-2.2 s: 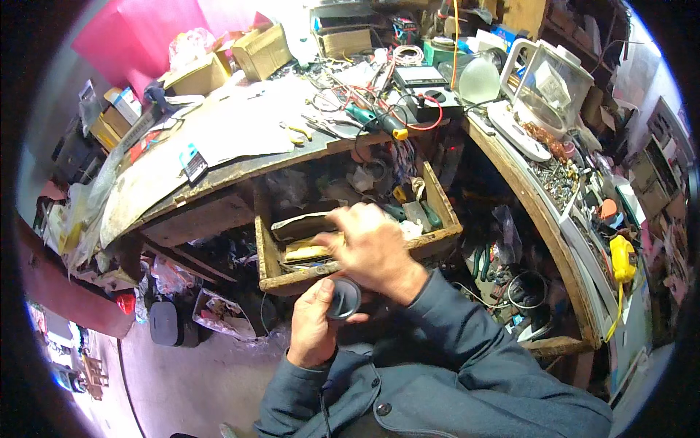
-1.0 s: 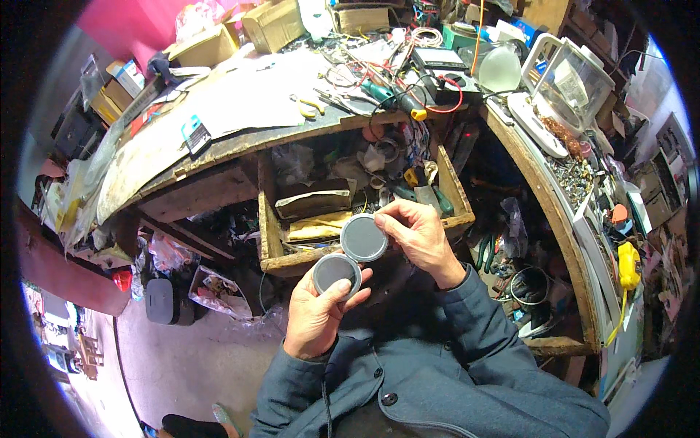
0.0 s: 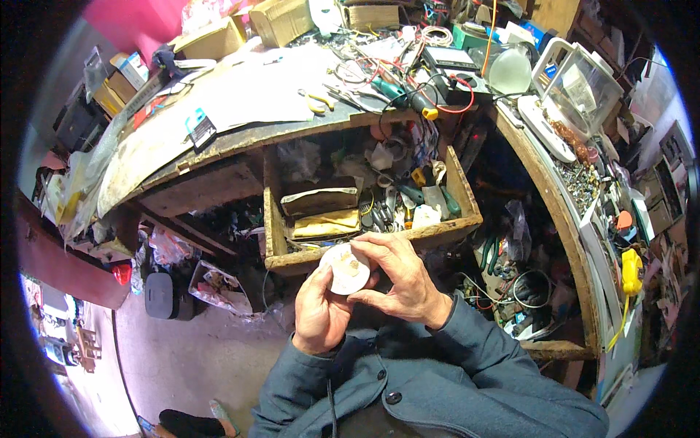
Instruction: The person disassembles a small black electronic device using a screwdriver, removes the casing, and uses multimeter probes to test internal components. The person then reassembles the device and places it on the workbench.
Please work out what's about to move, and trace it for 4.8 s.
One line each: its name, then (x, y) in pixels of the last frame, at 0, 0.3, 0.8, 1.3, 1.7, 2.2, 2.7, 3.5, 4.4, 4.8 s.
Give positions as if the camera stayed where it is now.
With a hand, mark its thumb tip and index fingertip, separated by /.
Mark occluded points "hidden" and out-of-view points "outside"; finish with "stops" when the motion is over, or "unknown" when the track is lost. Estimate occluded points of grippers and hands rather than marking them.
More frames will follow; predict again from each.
round tin base with dark inside: (342, 278) (350, 277) (363, 270) (376, 264) (424, 157) hidden hidden hidden hidden hidden
round white tin lid: (346, 267) (352, 267) (365, 259) (378, 251) (423, 152) hidden hidden hidden hidden hidden
left hand: (324, 265)/(348, 247) (362, 280)/(355, 254) (353, 286)/(371, 280) (361, 252)/(353, 250) (313, 216)/(308, 224) (313, 221)/(306, 226) (312, 230)/(305, 235) (308, 222)/(300, 234) stops
right hand: (357, 296)/(359, 245) (365, 290)/(366, 242) (351, 312)/(340, 271) (393, 261)/(399, 260) (430, 151)/(437, 154) (414, 126)/(417, 127) (411, 133)/(415, 138) (421, 225)/(424, 214) (502, 251)/(505, 236) (487, 257)/(495, 241)

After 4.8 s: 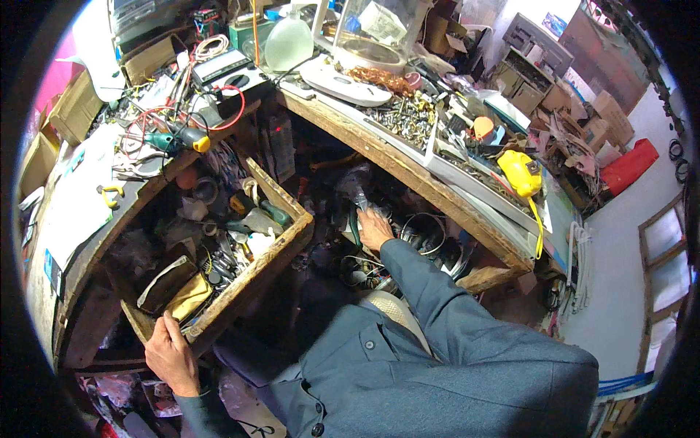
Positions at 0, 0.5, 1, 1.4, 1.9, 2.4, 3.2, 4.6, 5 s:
black power plug with cable stub: hidden hidden hidden hidden hidden hidden hidden (376, 179) (350, 191)
left hand: (166, 314)/(171, 325) (167, 314)/(172, 328) (166, 313)/(173, 323) (176, 308)/(178, 312) (178, 310)/(182, 316) (178, 310)/(182, 313) (178, 311)/(180, 312) (180, 303)/(183, 310) (182, 302)/(183, 311)
right hand: (362, 229)/(361, 210) (406, 179)/(411, 171) (410, 183)/(413, 174) (406, 183)/(410, 174) (394, 180)/(398, 169) (383, 184)/(385, 174) (388, 189)/(387, 175) (384, 169)/(378, 170) (367, 184)/(343, 187)

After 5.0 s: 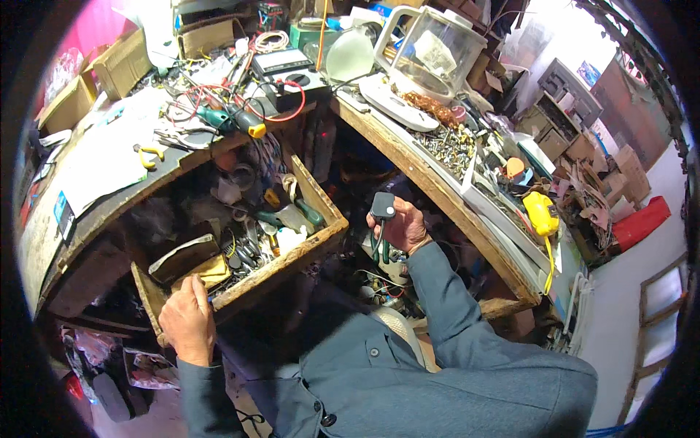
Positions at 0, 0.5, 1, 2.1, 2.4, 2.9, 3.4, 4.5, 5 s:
black power plug with cable stub: (383, 206) (242, 220) (179, 268) (189, 270) (196, 270) (202, 270) (191, 268) (187, 274) (189, 275)
left hand: (196, 279)/(195, 288) (201, 271)/(201, 263) (191, 287)/(174, 250) (202, 284)/(188, 245) (207, 291)/(196, 250) (213, 293)/(206, 264) (205, 287)/(186, 248) (201, 291)/(187, 248) (203, 293)/(186, 249)
right hand: (400, 202)/(376, 201) (247, 238)/(248, 215) (208, 278)/(198, 243) (224, 267)/(224, 258) (225, 259)/(225, 249) (228, 253)/(239, 249) (224, 257)/(233, 250) (204, 271)/(202, 263) (210, 268)/(210, 261)

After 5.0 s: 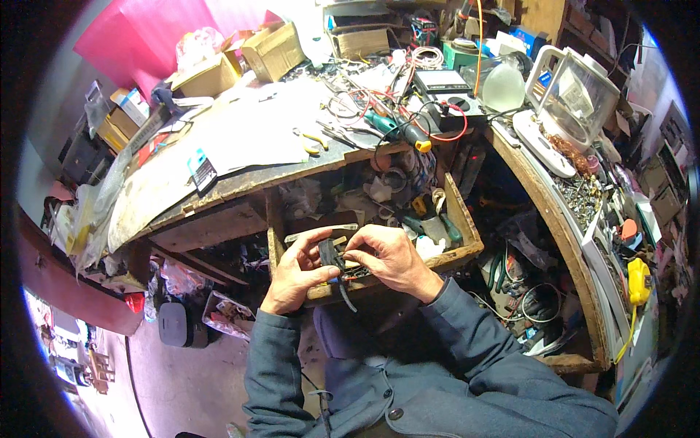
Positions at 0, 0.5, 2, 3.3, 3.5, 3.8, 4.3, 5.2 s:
black power plug with cable stub: (329, 254) (335, 253) (348, 259) (354, 255) (351, 252) (349, 252) (346, 253) (339, 255)
left hand: (339, 273)/(331, 230) (340, 272)/(333, 234) (343, 255)/(346, 255) (342, 251)/(345, 243) (342, 260)/(342, 239) (342, 267)/(338, 239) (332, 259)/(334, 239) (323, 252)/(334, 239)
right hand: (351, 253)/(353, 247) (352, 252)/(353, 247) (354, 251)/(353, 246) (371, 221)/(372, 232) (372, 220)/(373, 231) (372, 220)/(372, 229) (371, 220)/(373, 228) (364, 235)/(365, 237)

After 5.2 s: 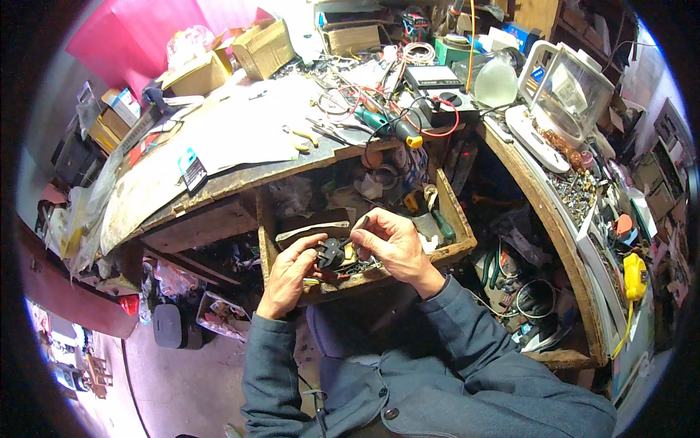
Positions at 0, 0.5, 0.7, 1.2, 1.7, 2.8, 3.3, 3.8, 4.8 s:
black power plug with cable stub: (330, 253) (333, 256) (333, 251) (281, 237) (287, 239) (288, 238) (297, 244) stops
blue-handled screwdriver: hidden hidden hidden hidden hidden hidden (330, 227) (325, 231) (312, 242)
left hand: (314, 251)/(325, 237) (315, 247)/(328, 241) (321, 244)/(337, 243) (260, 227)/(283, 218) (264, 227)/(290, 220) (266, 225)/(293, 219) (280, 228)/(299, 223) (285, 236)/(294, 225) (285, 236)/(295, 225)
right hand: (355, 232)/(357, 234) (356, 231)/(354, 230) (344, 232)/(341, 228) (410, 190)/(408, 186) (417, 233)/(422, 230) (409, 241)/(413, 222) (329, 236)/(325, 217) (319, 237)/(320, 222) (308, 250)/(308, 233)

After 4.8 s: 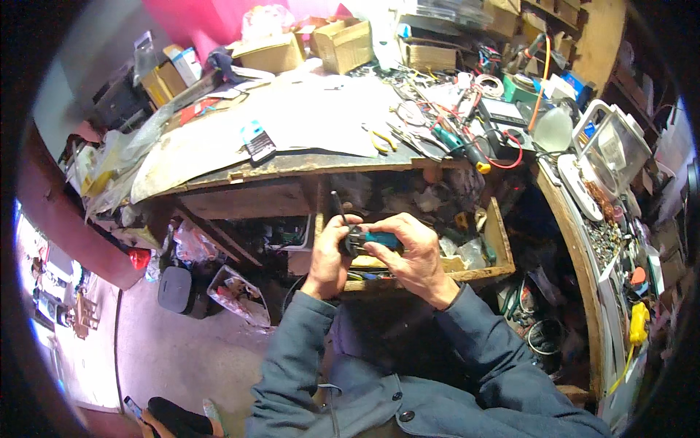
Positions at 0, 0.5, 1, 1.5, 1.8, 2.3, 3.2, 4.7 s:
black power plug with cable stub: (353, 241) (370, 237) (376, 224) (355, 238) (363, 240) (354, 240) (351, 237) (355, 241)
blue-handled screwdriver: (380, 239) (375, 232) (372, 230) (369, 228) (367, 227) (361, 225) (366, 222) (365, 217)
left hand: (346, 228)/(358, 219) (359, 224)/(372, 222) (362, 217)/(376, 220) (344, 223)/(360, 219) (349, 224)/(365, 222) (341, 222)/(359, 218) (337, 221)/(355, 216) (343, 220)/(360, 219)
right hand: (374, 246)/(378, 229) (374, 235)/(379, 225) (378, 218)/(385, 217) (360, 224)/(369, 216) (363, 235)/(359, 222) (356, 233)/(368, 221) (351, 228)/(362, 215) (356, 233)/(357, 218)

